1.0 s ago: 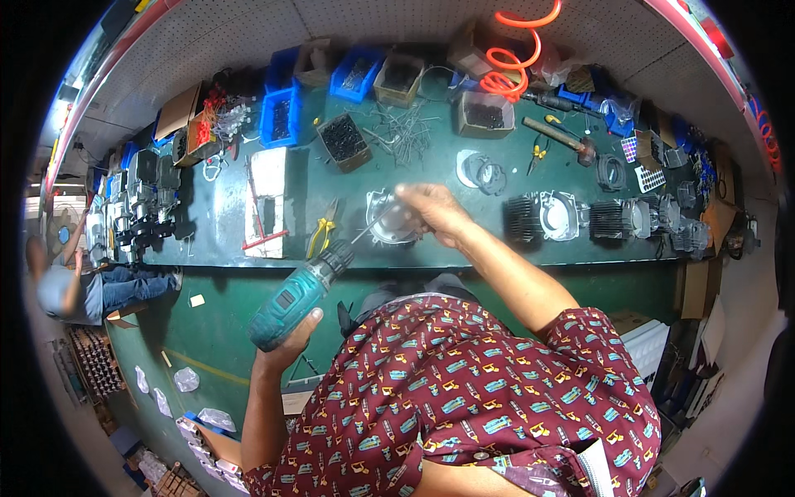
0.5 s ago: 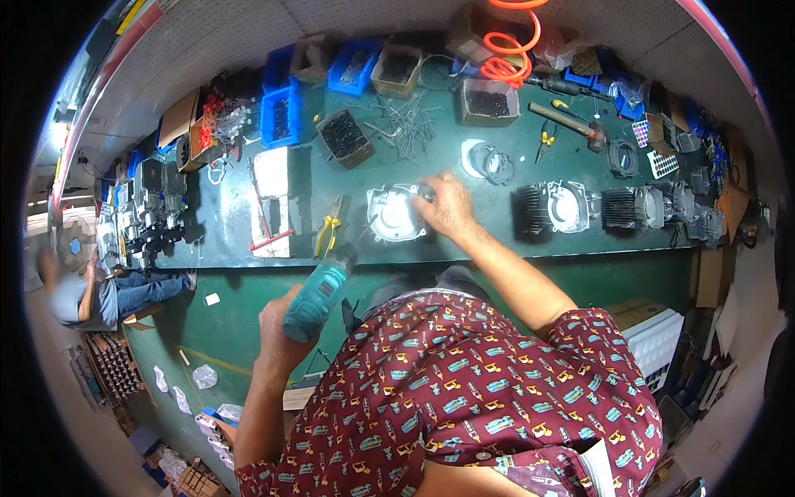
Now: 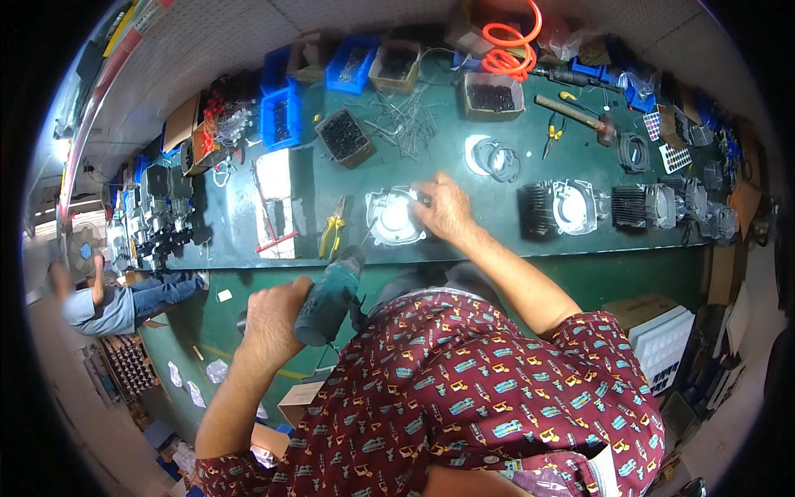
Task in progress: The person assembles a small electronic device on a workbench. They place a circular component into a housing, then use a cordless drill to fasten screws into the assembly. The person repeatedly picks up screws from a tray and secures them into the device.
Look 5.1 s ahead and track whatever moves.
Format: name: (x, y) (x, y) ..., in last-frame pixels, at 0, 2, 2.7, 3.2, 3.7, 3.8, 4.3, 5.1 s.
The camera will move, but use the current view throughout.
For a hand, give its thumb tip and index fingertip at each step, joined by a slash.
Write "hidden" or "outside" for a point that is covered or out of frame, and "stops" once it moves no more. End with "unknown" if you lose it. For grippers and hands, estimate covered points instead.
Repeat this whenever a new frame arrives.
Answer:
teal cordless drill: (328, 302) (318, 274) (316, 273) (294, 283) (294, 281) (303, 283) (336, 269) (359, 257)
left hand: (316, 315)/(306, 296) (341, 298)/(339, 274) (340, 297)/(338, 276) (318, 304)/(317, 287) (318, 304)/(316, 287) (325, 304)/(321, 286) (343, 295)/(338, 270) (361, 285)/(356, 258)
right hand: (417, 206)/(415, 187) (461, 197)/(452, 194) (452, 198)/(444, 195) (437, 218)/(429, 216) (435, 189)/(433, 184) (432, 196)/(434, 185) (430, 234)/(431, 187) (415, 233)/(418, 192)

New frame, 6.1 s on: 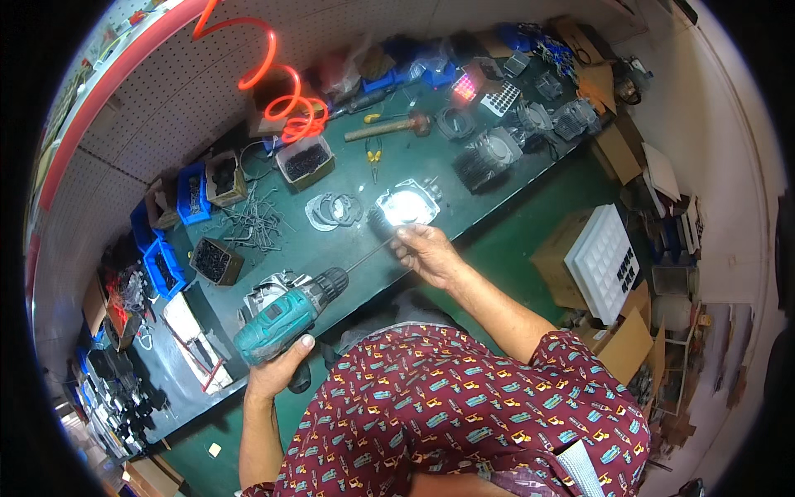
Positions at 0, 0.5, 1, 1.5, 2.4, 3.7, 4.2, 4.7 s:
teal cordless drill: (281, 322) (322, 300) (362, 295) (377, 266) (367, 195) (343, 305) (363, 302) (349, 320)
left hand: (309, 341)/(297, 318) (358, 311)/(343, 297) (391, 299)/(372, 284) (395, 277)/(380, 262) (380, 222)/(362, 210) (379, 311)/(357, 298) (389, 308)/(374, 302) (388, 323)/(362, 312)
right hand: (401, 231)/(393, 233) (429, 199)/(418, 205) (406, 204)/(397, 186) (407, 205)/(402, 193) (407, 205)/(398, 192) (416, 192)/(408, 191) (409, 206)/(401, 194) (397, 221)/(387, 214)

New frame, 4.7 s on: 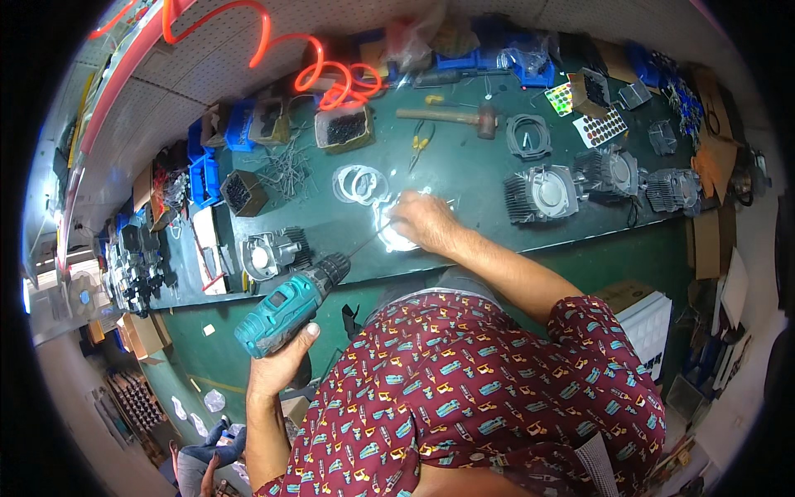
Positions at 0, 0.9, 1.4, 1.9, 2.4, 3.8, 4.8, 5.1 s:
teal cordless drill: (284, 312) (280, 319) (311, 310) (326, 307) (311, 258) (301, 289) (309, 298) (305, 300)
left hand: (315, 331)/(303, 309) (310, 337)/(301, 317) (332, 327)/(319, 313) (334, 323)/(323, 307) (326, 285)/(316, 266) (330, 310)/(317, 278) (333, 320)/(328, 298) (330, 321)/(324, 300)
right hand: (399, 228)/(394, 215) (400, 238)/(391, 231) (407, 236)/(394, 193) (407, 236)/(394, 194) (406, 236)/(394, 192) (413, 201)/(411, 167) (443, 227)/(435, 220) (435, 227)/(426, 219)

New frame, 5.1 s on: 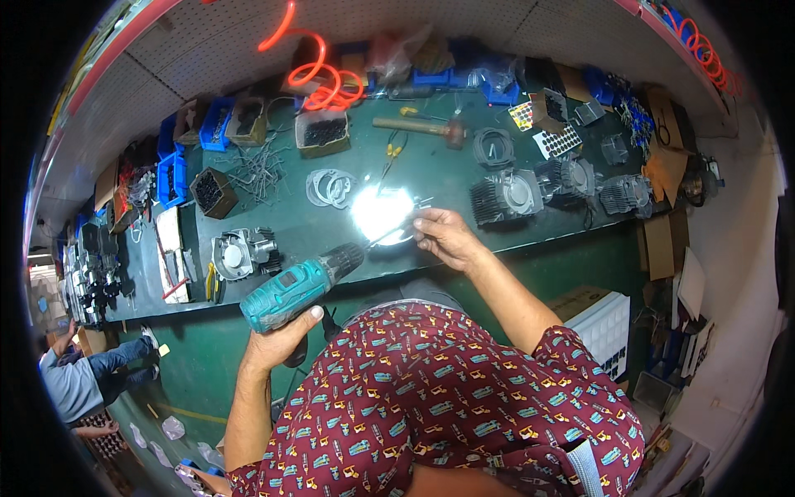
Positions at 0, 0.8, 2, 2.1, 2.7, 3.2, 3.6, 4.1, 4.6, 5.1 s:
teal cordless drill: (291, 292) (285, 322) (350, 272) (352, 272) (351, 277) (323, 299) (311, 303) (313, 302) (300, 305) (343, 302)
left hand: (318, 314)/(310, 292) (319, 336)/(305, 316) (357, 297)/(344, 278) (357, 295)/(346, 278) (361, 300)/(347, 287) (356, 318)/(339, 299) (349, 318)/(329, 301) (353, 317)/(333, 298) (347, 321)/(327, 302) (371, 316)/(359, 305)
right hand: (417, 223)/(407, 217) (409, 220)/(396, 221) (387, 206)/(382, 194) (388, 207)/(382, 195) (387, 202)/(381, 194) (401, 186)/(395, 173) (412, 195)/(396, 197) (413, 197)/(402, 196) (423, 205)/(408, 203) (383, 211)/(380, 182)

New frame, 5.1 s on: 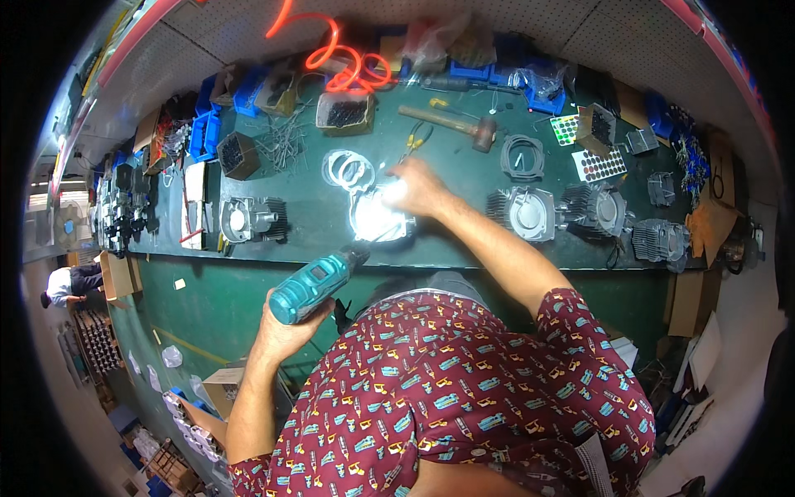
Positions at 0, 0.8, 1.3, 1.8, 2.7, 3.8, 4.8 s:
teal cordless drill: (311, 287) (358, 248) (348, 254) (273, 292) (228, 275) (175, 270) (180, 277)
left hand: (332, 307)/(325, 293) (345, 270)/(338, 255) (346, 280)/(337, 264) (308, 314)/(294, 292) (247, 281)/(244, 268) (185, 270)/(188, 264) (196, 285)/(198, 272)
right hand: (384, 204)/(390, 174) (382, 217)/(381, 186) (380, 217)/(380, 191) (378, 171)/(388, 160) (322, 146)/(320, 137) (218, 142)/(215, 143) (237, 171)/(235, 164)

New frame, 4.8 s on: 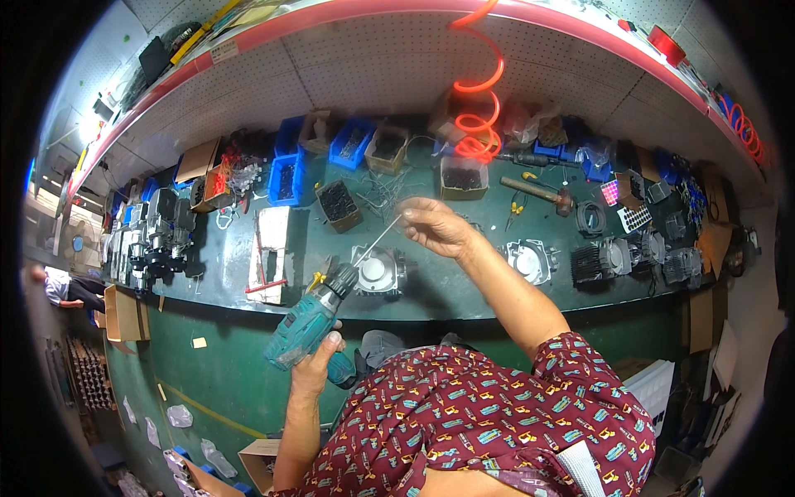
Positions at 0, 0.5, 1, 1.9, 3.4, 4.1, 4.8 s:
teal cordless drill: (304, 327) (257, 310) (219, 309) (210, 293) (388, 284) (385, 275) (386, 269)
left hand: (334, 336)/(332, 322) (275, 318)/(272, 305) (231, 313)/(239, 310) (221, 299)/(229, 296) (408, 318)/(407, 306) (399, 310)/(402, 283) (401, 304)/(401, 279)
right hand: (407, 213)/(398, 206) (348, 217)/(348, 215) (288, 191)/(294, 186) (284, 173)/(284, 178) (551, 277)/(548, 269) stops

